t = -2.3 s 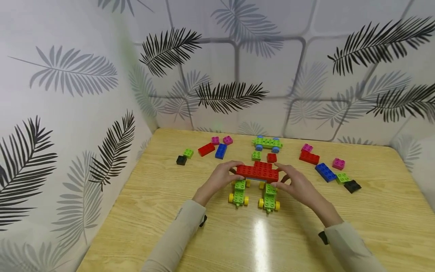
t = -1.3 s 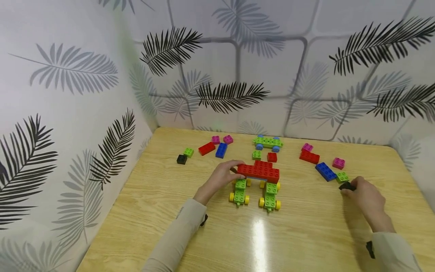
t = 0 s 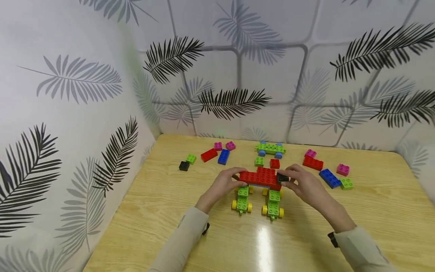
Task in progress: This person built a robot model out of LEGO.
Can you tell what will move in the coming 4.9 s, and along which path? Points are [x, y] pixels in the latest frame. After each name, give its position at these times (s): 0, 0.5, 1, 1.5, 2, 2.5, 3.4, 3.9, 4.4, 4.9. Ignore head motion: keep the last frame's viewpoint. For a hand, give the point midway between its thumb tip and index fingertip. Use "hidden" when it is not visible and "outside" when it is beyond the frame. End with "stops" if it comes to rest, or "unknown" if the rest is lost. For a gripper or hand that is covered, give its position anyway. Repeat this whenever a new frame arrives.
black square brick: [283, 178] [283, 178] [283, 179] [282, 182] [285, 183] [287, 183] stops
black square brick: [184, 165] [184, 165] [184, 165] [184, 165] [185, 162] [185, 165] [236, 171] [244, 177] stops
left hand: [246, 174] [246, 174] [247, 174] [245, 172] [198, 155] [191, 160] [239, 169] [248, 175] stops

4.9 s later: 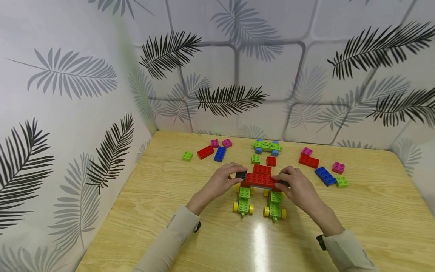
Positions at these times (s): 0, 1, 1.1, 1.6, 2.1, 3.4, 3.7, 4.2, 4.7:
left hand: [244, 172] [244, 173] [244, 173] [244, 174] [245, 174] [243, 169] [227, 156] [217, 149] [203, 146]

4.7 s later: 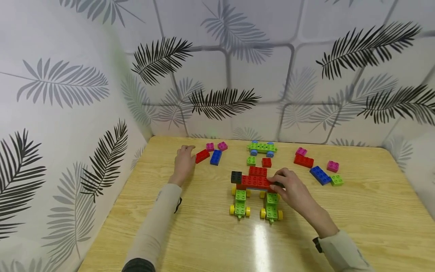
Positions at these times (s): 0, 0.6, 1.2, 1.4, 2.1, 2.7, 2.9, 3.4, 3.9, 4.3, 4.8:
lime green square brick: [183, 159] [184, 158] [227, 156] [239, 164] [252, 178] stops
left hand: [199, 150] [190, 155] [230, 156] [242, 163] [253, 176] stops
right hand: [266, 181] [266, 181] [266, 180] [266, 180] [267, 180] [266, 181] [266, 181] [266, 180] [267, 181] [266, 181] [285, 167]

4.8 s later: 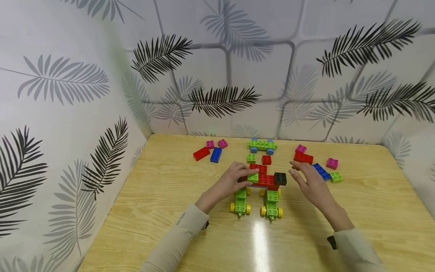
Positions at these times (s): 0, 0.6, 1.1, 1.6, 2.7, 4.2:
lime green square brick: [336, 177] [337, 175] [337, 174] [303, 163] [264, 177] [264, 177]
right hand: [285, 165] [326, 171] [326, 170] [297, 161] [260, 175] [260, 176]

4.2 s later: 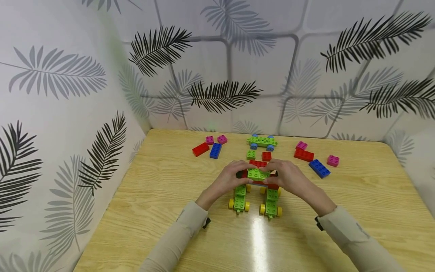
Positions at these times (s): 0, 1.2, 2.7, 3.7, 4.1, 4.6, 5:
blue rectangular brick: [319, 168] [319, 168] [319, 168] [316, 164] [318, 166] [312, 162] [265, 172]
right hand: [260, 174] [259, 173] [259, 174] [299, 158] [309, 166] [303, 160] [261, 170]

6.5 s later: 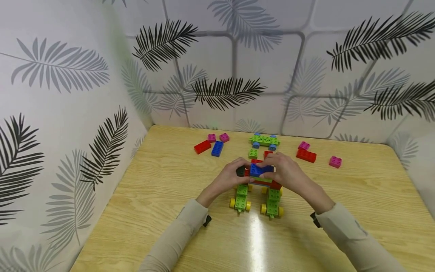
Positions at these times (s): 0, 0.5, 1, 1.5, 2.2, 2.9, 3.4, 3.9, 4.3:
blue rectangular brick: [262, 170] [262, 170] [262, 171] [263, 171] [268, 179] stops
blue rectangular brick: [217, 149] [217, 149] [217, 149] [220, 147] [230, 146] [259, 161] [267, 174] stops
left hand: [253, 170] [253, 169] [233, 147] [222, 144] [230, 144] [255, 160] [263, 171] stops
right hand: [257, 170] [259, 168] [261, 170] [261, 170] [263, 174] [264, 170] stops

